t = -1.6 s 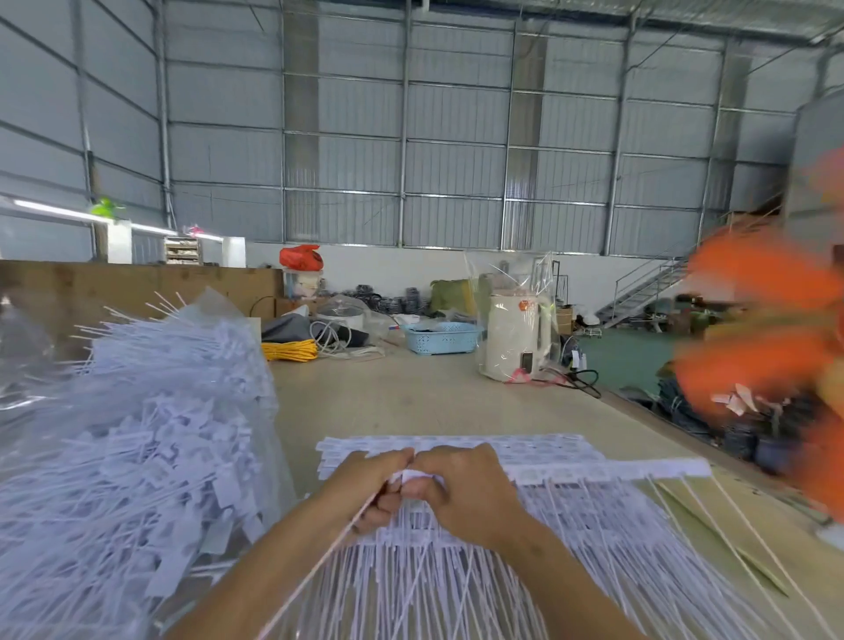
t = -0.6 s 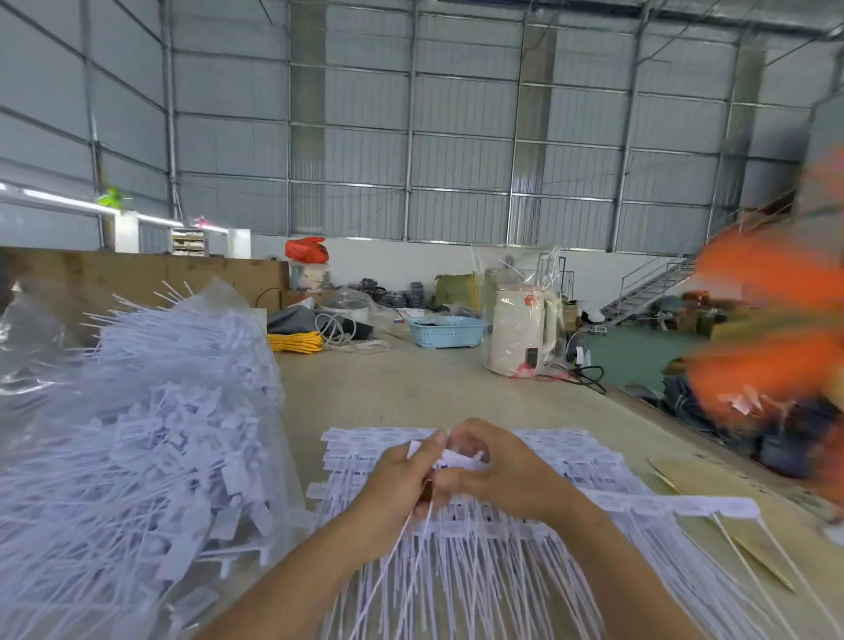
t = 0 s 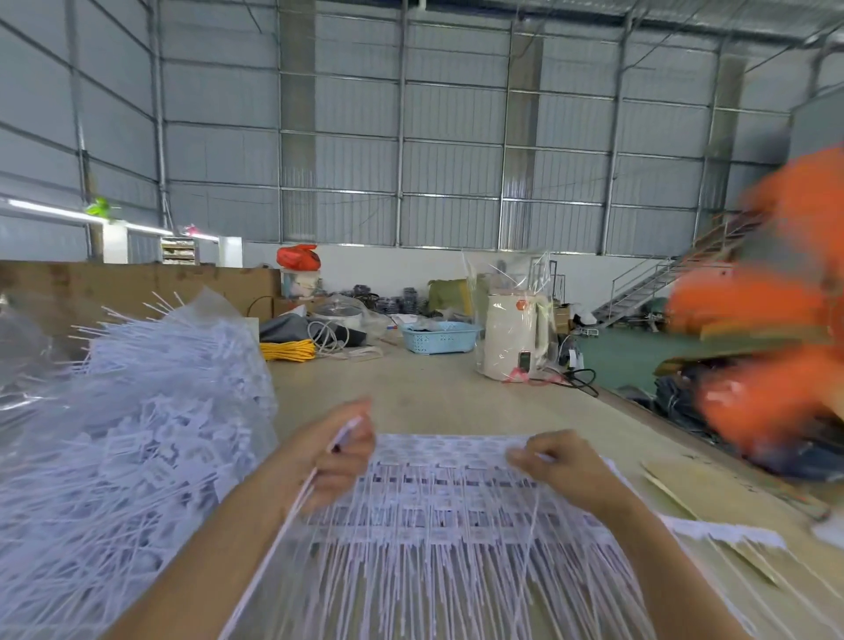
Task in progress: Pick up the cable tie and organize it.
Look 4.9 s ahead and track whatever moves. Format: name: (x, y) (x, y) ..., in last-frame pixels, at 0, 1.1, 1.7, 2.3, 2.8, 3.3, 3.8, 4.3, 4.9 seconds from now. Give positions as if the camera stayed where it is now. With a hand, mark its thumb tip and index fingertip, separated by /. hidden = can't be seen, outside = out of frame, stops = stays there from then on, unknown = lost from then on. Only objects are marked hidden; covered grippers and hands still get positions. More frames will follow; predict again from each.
strip of white cable ties: (653, 523) (550, 521) (622, 496) (577, 498) (585, 494) (574, 493) (552, 490) (543, 483) (531, 487)
left hand: (375, 402)/(356, 436) (410, 431)/(413, 460) (344, 349)/(330, 380) (221, 432)/(208, 420) (314, 352)/(290, 343) (450, 456)/(449, 474) (442, 447)/(432, 480) (432, 417)/(460, 454) (430, 429)/(427, 451)
right hand: (497, 441)/(540, 467) (405, 475)/(449, 494) (492, 421)/(538, 446) (455, 454)/(491, 469) (456, 457)/(488, 463) (441, 498)/(463, 459) (431, 500)/(473, 503) (420, 477)/(451, 459) (436, 462)/(458, 488)

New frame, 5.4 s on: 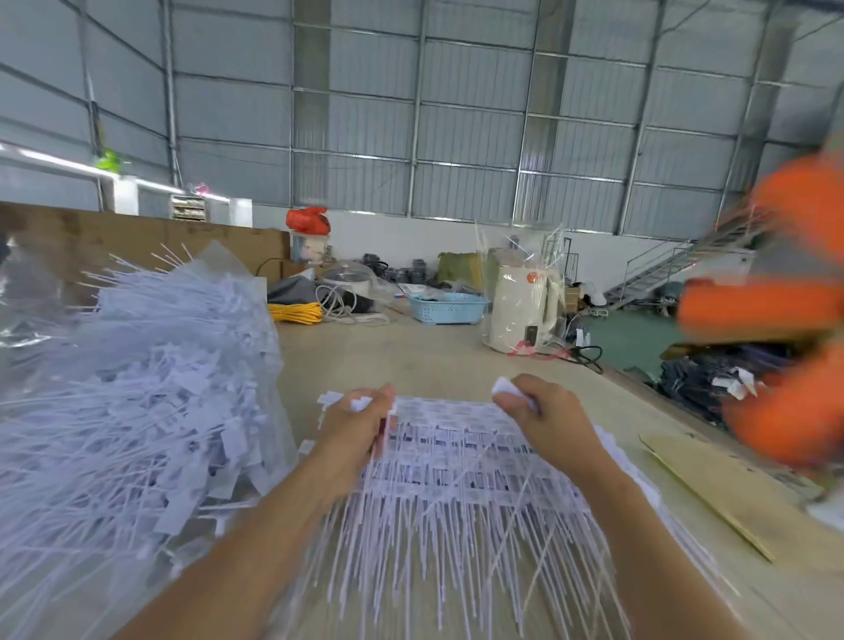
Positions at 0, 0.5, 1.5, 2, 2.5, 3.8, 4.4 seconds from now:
strip of white cable ties: (593, 446) (512, 449) (550, 431) (532, 429) (515, 422) (504, 406) (485, 419)
left hand: (395, 385)/(390, 408) (450, 403)/(452, 416) (218, 243)/(207, 271) (208, 394)/(169, 351) (481, 390)/(473, 418) (413, 376)/(429, 391) (439, 384)/(445, 404)
right hand: (496, 390)/(516, 408) (425, 435)/(443, 398) (473, 399)/(490, 409) (464, 402)/(478, 418) (451, 414)/(457, 378) (446, 386)/(441, 387) (451, 407)/(468, 426)

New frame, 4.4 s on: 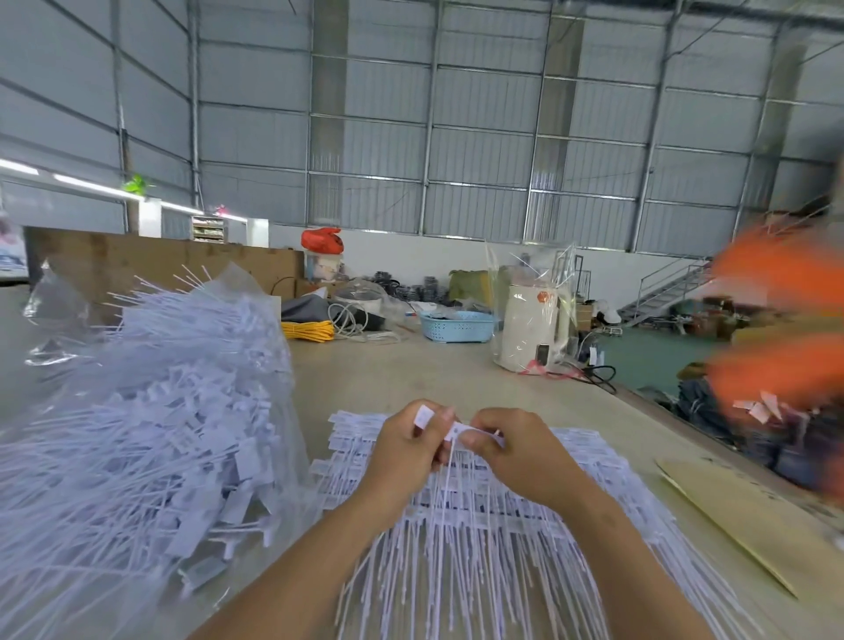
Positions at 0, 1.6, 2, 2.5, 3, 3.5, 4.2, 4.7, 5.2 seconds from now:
strip of white cable ties: (494, 442) (517, 419) (474, 430) (467, 434) (462, 449) (473, 431) (470, 415) hidden hidden
left hand: (449, 406)/(454, 426) (216, 423)/(188, 385) (412, 370)/(395, 382) (452, 416)/(456, 438) (445, 421)/(435, 451) (457, 402)/(449, 432) (487, 423)/(499, 439) (165, 346)/(196, 311) (184, 371)/(169, 360)
right hand: (460, 429)/(477, 449) (487, 400)/(484, 401) (451, 420)/(456, 428) (469, 433)/(471, 452) (451, 445)/(452, 453) (468, 431)/(475, 452) (471, 396)/(466, 419) (478, 410)/(475, 409) (485, 417)/(480, 421)

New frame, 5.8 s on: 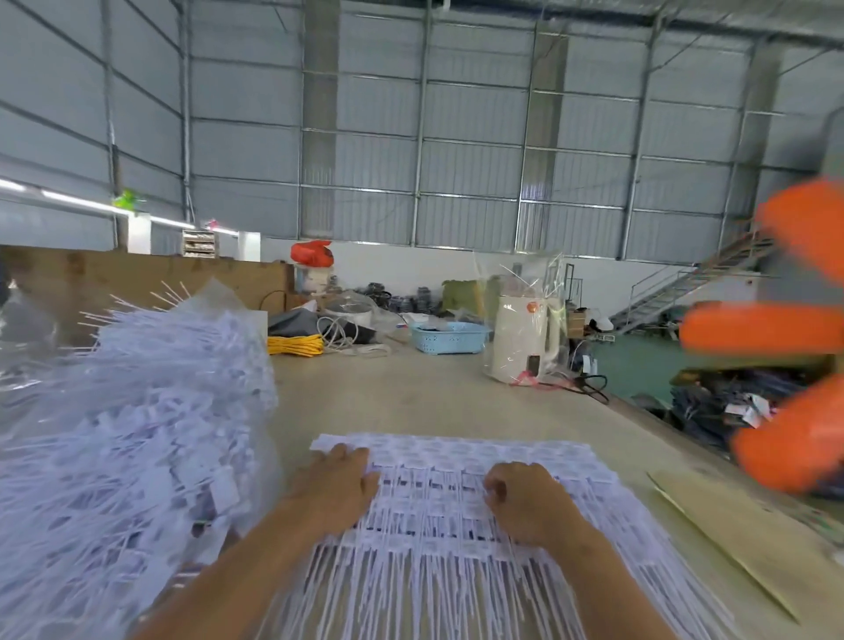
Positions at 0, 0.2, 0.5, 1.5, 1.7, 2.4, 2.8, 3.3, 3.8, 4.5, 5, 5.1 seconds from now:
strip of white cable ties: hidden hidden (479, 484) (533, 393) (518, 443) (567, 528) (568, 535) (584, 523) (571, 523) (581, 517) (598, 524) (588, 517)
stack of white cable tie strips: (472, 515) (470, 535) (472, 543) stops
left hand: (372, 472)/(359, 458) (374, 448)/(358, 452) (378, 478)/(345, 483) (366, 415)/(367, 400) (379, 449)/(379, 428) (412, 420)/(412, 444) (409, 441)/(391, 474) (339, 400)/(334, 427) (435, 432)/(441, 464) (426, 435)/(415, 480) (384, 421)/(390, 443) (414, 410)/(440, 447)
right hand: (498, 489)/(493, 494) (527, 505)/(526, 505) (521, 499)/(521, 516) (592, 419)/(573, 367) (551, 461)/(545, 427) (418, 454)/(424, 470) (399, 476)/(395, 482) (421, 422)/(430, 443) (407, 475)/(413, 431) (418, 463)/(418, 481) (448, 416)/(458, 450) (433, 418)/(435, 441)

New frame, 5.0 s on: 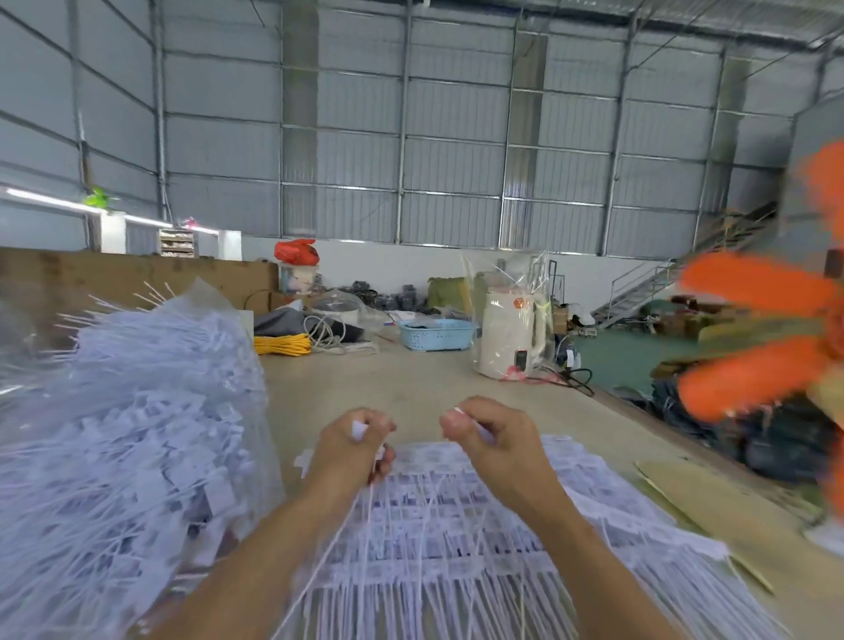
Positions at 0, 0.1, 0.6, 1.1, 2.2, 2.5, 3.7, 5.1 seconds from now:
strip of white cable ties: (593, 509) (584, 503) (555, 491) (562, 505) (582, 506) (586, 506) (559, 509) (535, 505)
left hand: (381, 417)/(388, 439) (412, 405)/(438, 441) (428, 423)/(443, 441) (434, 436)/(418, 463) (257, 315)/(252, 332) (217, 453)/(176, 441) (432, 436)/(426, 475) (414, 418)/(429, 446)
right hand: (446, 410)/(457, 444) (432, 413)/(434, 435) (426, 456)/(432, 470) (430, 460)/(422, 471) (441, 436)/(446, 449) (442, 438)/(444, 453) (435, 460)/(445, 484) (433, 452)/(431, 467)

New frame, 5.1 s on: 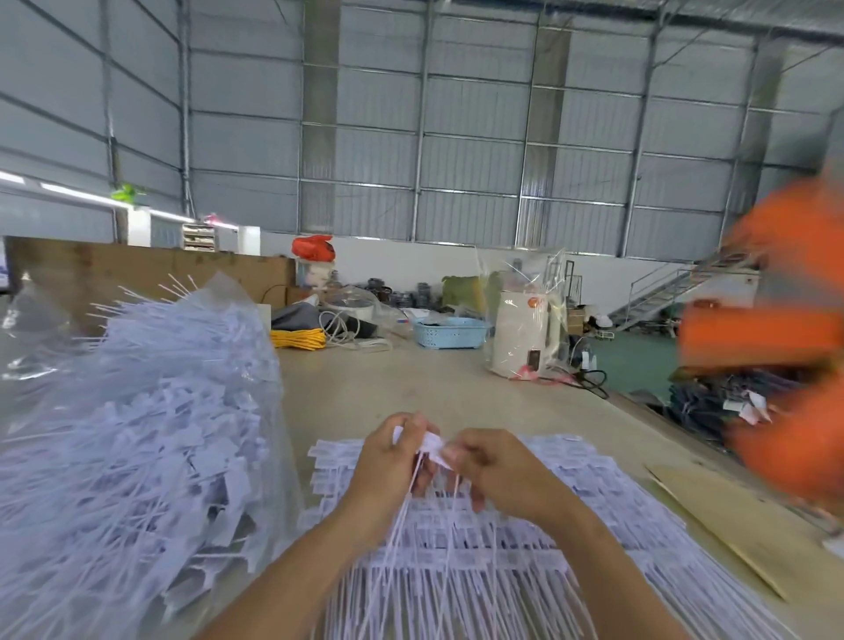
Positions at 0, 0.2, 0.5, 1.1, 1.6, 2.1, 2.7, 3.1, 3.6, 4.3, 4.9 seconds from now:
strip of white cable ties: (541, 501) (536, 496) (539, 459) (544, 463) (518, 482) (519, 490) (561, 453) (566, 458) (563, 459) (512, 467) (484, 470)
left hand: (423, 412)/(437, 440) (433, 419)/(429, 451) (408, 430)/(407, 448) (428, 391)/(465, 434) (457, 415)/(470, 445) (443, 427)/(443, 449) (357, 342)/(358, 368) (202, 356)/(179, 341) (254, 408)/(214, 401) (448, 422)/(463, 445) (435, 429)/(426, 461)
right hand: (441, 446)/(439, 461) (430, 447)/(444, 480) (419, 434)/(434, 452) (440, 415)/(442, 420) (450, 438)/(432, 435) (440, 445)/(461, 488) (486, 396)/(500, 428) (472, 402)/(490, 431) (474, 402)/(489, 430) (469, 437)/(464, 444) (437, 456)/(461, 476)

